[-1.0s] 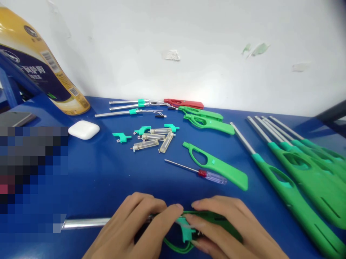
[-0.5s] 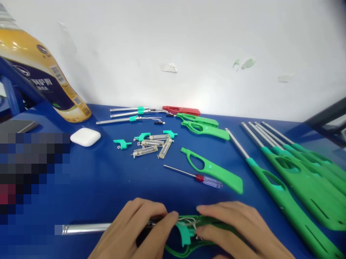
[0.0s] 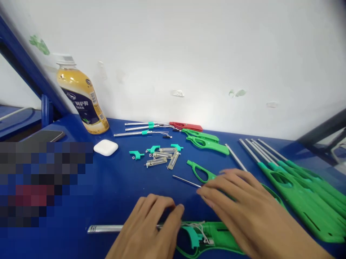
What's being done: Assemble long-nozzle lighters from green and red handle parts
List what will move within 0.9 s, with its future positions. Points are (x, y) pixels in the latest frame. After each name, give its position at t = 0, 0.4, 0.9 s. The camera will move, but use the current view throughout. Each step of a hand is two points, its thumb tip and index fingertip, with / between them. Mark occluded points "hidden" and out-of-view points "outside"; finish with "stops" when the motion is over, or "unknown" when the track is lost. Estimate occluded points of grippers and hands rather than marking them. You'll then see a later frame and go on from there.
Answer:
green long-nozzle lighter body: (187, 233) (180, 232) (180, 232)
small clear gas tank: (174, 160) (172, 162) (186, 157)
left hand: (162, 214)/(179, 201) (132, 163)/(139, 161) (144, 164)/(141, 156)
right hand: (215, 195)/(201, 197) (171, 170)/(170, 159) (179, 168)/(180, 159)

